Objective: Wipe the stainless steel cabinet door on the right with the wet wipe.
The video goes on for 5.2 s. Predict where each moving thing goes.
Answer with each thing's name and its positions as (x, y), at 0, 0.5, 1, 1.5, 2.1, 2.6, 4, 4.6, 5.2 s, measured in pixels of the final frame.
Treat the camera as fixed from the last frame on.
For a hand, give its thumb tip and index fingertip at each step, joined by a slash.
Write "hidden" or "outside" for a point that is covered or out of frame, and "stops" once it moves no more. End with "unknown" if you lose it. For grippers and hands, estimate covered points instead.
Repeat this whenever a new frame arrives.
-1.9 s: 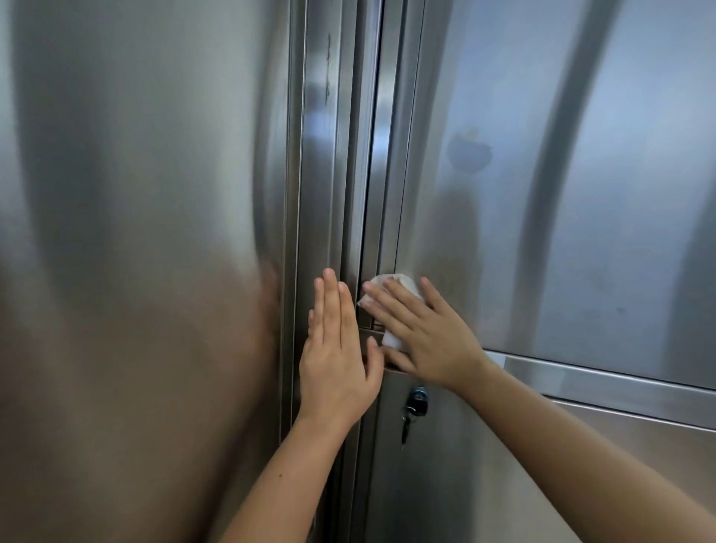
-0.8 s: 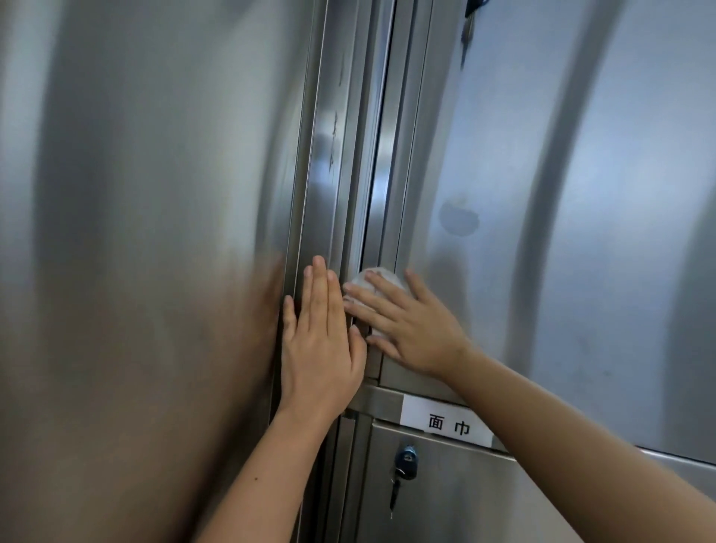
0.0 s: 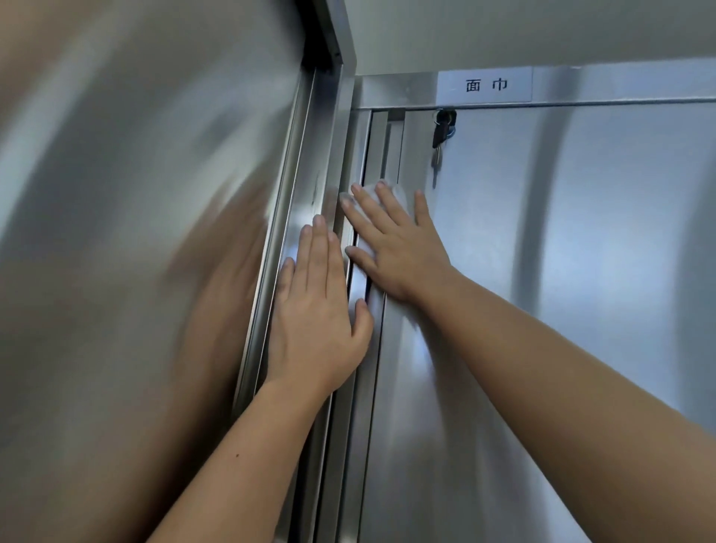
white wet wipe: (379, 210) (383, 137) (400, 133) (406, 136) (405, 136) (404, 199) (381, 416) (375, 470) (375, 485)
left hand: (361, 295)/(329, 230) (355, 300)/(326, 237) (353, 302)/(326, 239) (352, 300)/(326, 237) (352, 302)/(326, 241) (341, 309)/(320, 244) (312, 490)/(289, 414) (298, 488)/(287, 414) outside/(274, 496)
right hand: (349, 242)/(346, 190) (347, 154)/(360, 108) (353, 149)/(390, 99) (353, 153)/(405, 108) (349, 154)/(402, 111) (342, 224)/(396, 186) (316, 446)/(373, 387) (319, 495)/(368, 435) (318, 508)/(371, 453)

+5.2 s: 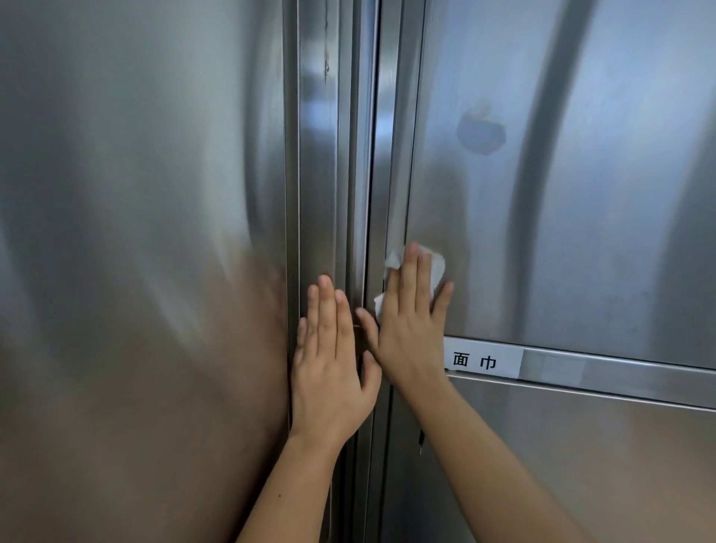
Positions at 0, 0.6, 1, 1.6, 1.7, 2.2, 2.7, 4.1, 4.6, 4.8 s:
white wet wipe: (411, 279) (411, 255) (408, 298) (410, 307) (410, 306) (392, 293) (381, 276) (394, 145) outside outside
left hand: (364, 347)/(331, 285) (363, 347)/(332, 285) (362, 344)/(332, 285) (361, 343)/(332, 286) (361, 343)/(332, 285) (363, 343)/(333, 283) (362, 344)/(333, 283) (361, 242)/(333, 181) (376, 86)/(337, 24) (374, 92)/(334, 28)
right hand: (365, 298)/(405, 258) (368, 280)/(407, 230) (364, 323)/(403, 277) (373, 330)/(402, 290) (374, 330)/(405, 290) (368, 326)/(372, 274) (357, 316)/(361, 258) (376, 193)/(356, 137) (365, 36)/outside outside

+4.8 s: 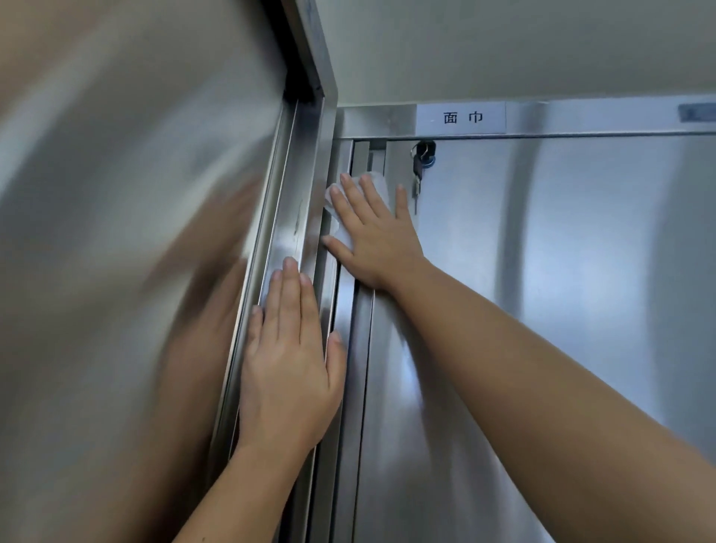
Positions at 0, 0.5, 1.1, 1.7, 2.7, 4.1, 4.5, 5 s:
white wet wipe: (357, 205) (363, 172) (369, 184) (367, 172) (367, 194) (356, 345) (345, 416) (340, 532)
left hand: (325, 330)/(296, 276) (325, 332)/(297, 281) (328, 344)/(298, 289) (326, 344)/(298, 289) (325, 348)/(299, 291) (313, 481)/(277, 405) outside/(268, 475) outside
right hand: (326, 232)/(335, 180) (328, 195)/(350, 144) (327, 203)/(353, 154) (328, 187)/(357, 138) (325, 211)/(358, 161) (305, 370)/(339, 306) (296, 445)/(332, 375) outside/(318, 489)

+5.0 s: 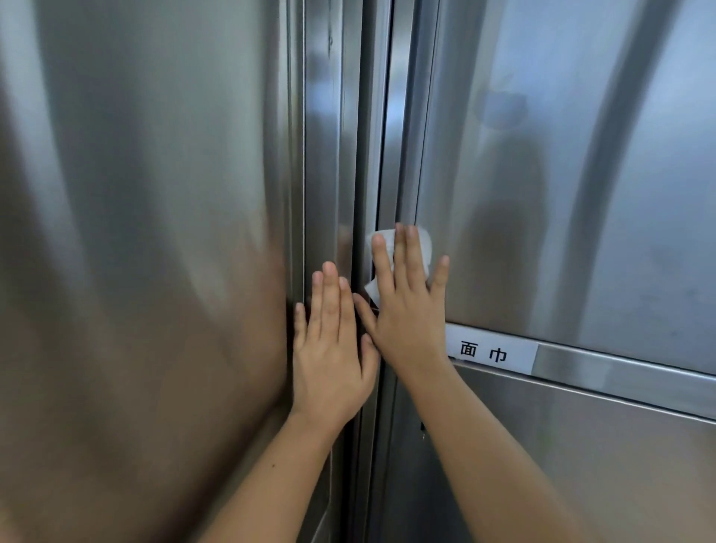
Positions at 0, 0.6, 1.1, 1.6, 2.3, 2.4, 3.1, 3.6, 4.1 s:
white wet wipe: (399, 262) (396, 284) (395, 286) (396, 314) (409, 334) (406, 333) (337, 372) (327, 388) (302, 344)
left hand: (360, 332)/(336, 275) (354, 348)/(337, 292) (357, 348)/(336, 292) (356, 348)/(336, 290) (362, 379)/(340, 319) (359, 382)/(341, 326) (296, 467)/(286, 404) (278, 514)/(265, 437) (254, 417)/(233, 345)
right hand: (355, 286)/(380, 232) (358, 304)/(382, 251) (362, 302)/(379, 251) (361, 338)/(375, 282) (394, 364)/(392, 312) (390, 365)/(387, 313) (327, 411)/(325, 348) (309, 430)/(303, 361) (267, 389)/(284, 310)

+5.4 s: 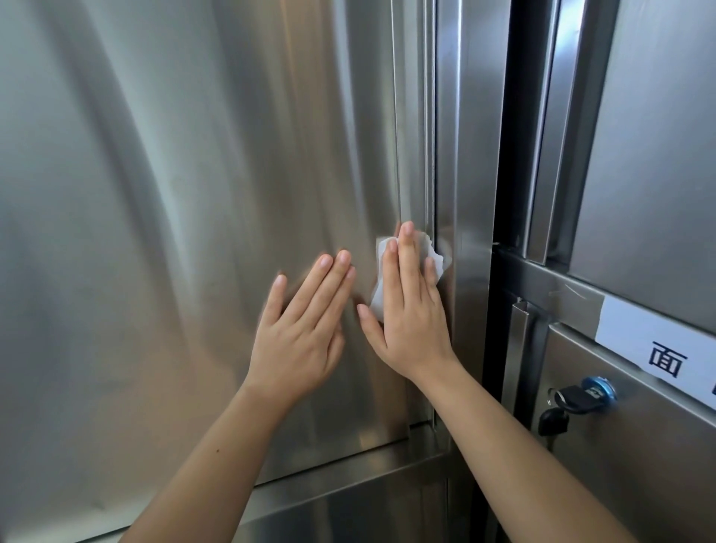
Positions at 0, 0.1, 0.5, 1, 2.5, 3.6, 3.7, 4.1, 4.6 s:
white wet wipe: (405, 269) (404, 272) (405, 270) (409, 275) (415, 397) (415, 409) (413, 397) (411, 275) (403, 138)
left hand: (328, 306)/(342, 258) (328, 307)/(342, 259) (323, 308)/(340, 262) (325, 309)/(340, 262) (351, 369)/(343, 317) (350, 366)/(344, 316) (345, 365)/(345, 316) (335, 292)/(330, 236) (324, 140)/(317, 76)
right hand: (363, 288)/(400, 234) (361, 292)/(401, 230) (357, 286)/(404, 233) (356, 296)/(402, 240) (373, 420)/(407, 368) (372, 438)/(408, 378) (369, 420)/(408, 362) (357, 296)/(406, 236) (337, 177)/(391, 88)

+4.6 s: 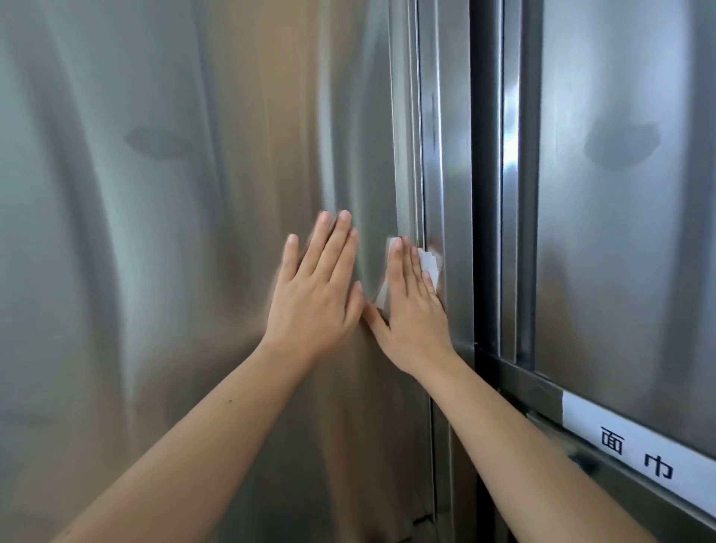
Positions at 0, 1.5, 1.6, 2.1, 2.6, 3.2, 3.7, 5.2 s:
white wet wipe: (409, 274) outside outside outside outside outside outside (434, 102)
left hand: (354, 276)/(345, 229) (335, 73)/(310, 38) (337, 74)/(309, 39) (338, 72)/(311, 34) (339, 71)/(307, 31) (336, 72)/(306, 38) (336, 74)/(308, 39) (363, 214)/(333, 159)
right hand: (362, 301)/(398, 238) outside outside outside (378, 38)/outside outside outside (383, 145)/(405, 87)

